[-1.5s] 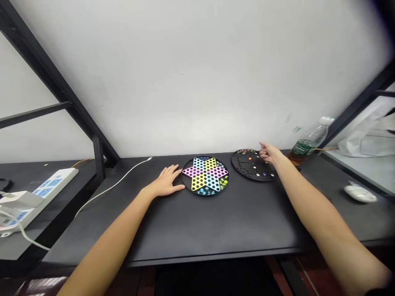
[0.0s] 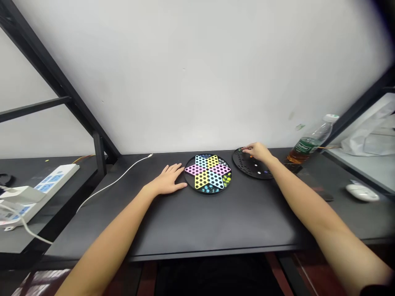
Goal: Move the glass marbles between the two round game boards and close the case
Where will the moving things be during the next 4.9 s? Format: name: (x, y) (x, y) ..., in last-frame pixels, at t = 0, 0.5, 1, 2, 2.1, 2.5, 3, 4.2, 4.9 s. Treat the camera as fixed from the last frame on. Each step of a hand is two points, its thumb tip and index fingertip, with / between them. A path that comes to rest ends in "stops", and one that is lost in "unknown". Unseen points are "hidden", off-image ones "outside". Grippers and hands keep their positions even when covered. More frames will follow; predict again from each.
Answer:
right hand: (244, 151)/(245, 151) (253, 142)/(256, 144) (242, 147)/(244, 147) (224, 149)/(227, 156) (219, 157)/(223, 162) (214, 158)/(218, 160) (200, 174)/(204, 176) (189, 180)/(192, 179) (189, 180)/(193, 180)

